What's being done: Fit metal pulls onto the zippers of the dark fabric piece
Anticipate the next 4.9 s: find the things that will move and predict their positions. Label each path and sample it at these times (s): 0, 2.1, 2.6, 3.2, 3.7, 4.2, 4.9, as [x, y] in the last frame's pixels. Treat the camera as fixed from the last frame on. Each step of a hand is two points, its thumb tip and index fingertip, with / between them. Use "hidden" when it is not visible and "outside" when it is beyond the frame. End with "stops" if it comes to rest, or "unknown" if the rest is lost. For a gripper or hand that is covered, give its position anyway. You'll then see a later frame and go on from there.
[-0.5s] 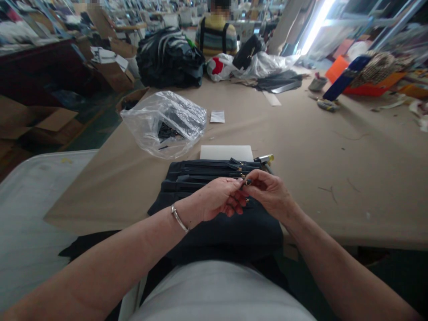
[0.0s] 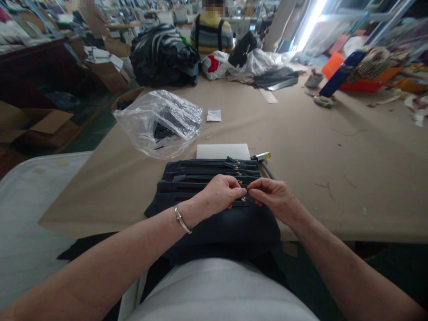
small mallet with yellow and black head: [264, 164] [270, 166] [267, 166] [271, 166] [255, 166] [253, 167] [272, 172]
right hand: [249, 190]/[247, 191] [279, 203]/[279, 186] [280, 197]/[277, 187] [281, 183]/[275, 176] [269, 186]/[263, 177] [270, 186]/[265, 176] [277, 202]/[271, 190]

